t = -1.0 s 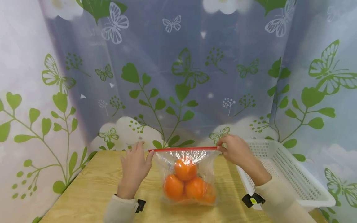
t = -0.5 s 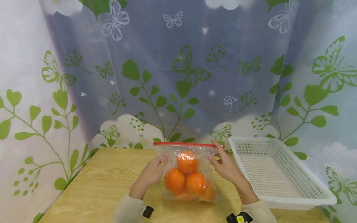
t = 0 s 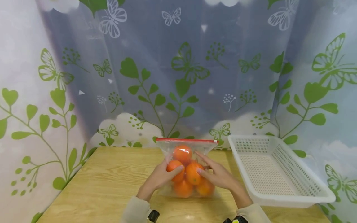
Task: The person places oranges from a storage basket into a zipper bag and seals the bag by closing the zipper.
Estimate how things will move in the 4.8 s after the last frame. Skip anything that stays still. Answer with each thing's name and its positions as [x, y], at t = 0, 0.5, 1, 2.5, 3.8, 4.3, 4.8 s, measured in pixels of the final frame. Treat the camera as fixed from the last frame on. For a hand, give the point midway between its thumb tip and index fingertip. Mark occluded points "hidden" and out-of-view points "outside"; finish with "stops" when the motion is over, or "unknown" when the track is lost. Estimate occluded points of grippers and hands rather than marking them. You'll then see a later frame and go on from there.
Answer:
clear zipper bag of oranges: [187, 168] [187, 174] [186, 176] [184, 176] stops
left hand: [179, 156] [177, 158] [177, 161] [179, 167] stops
right hand: [196, 157] [195, 161] [195, 161] [192, 169] stops

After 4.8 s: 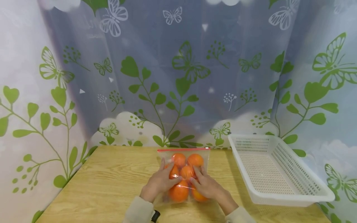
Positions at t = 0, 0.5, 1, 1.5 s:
right hand: [191, 168] [190, 168] [192, 168] [199, 163]

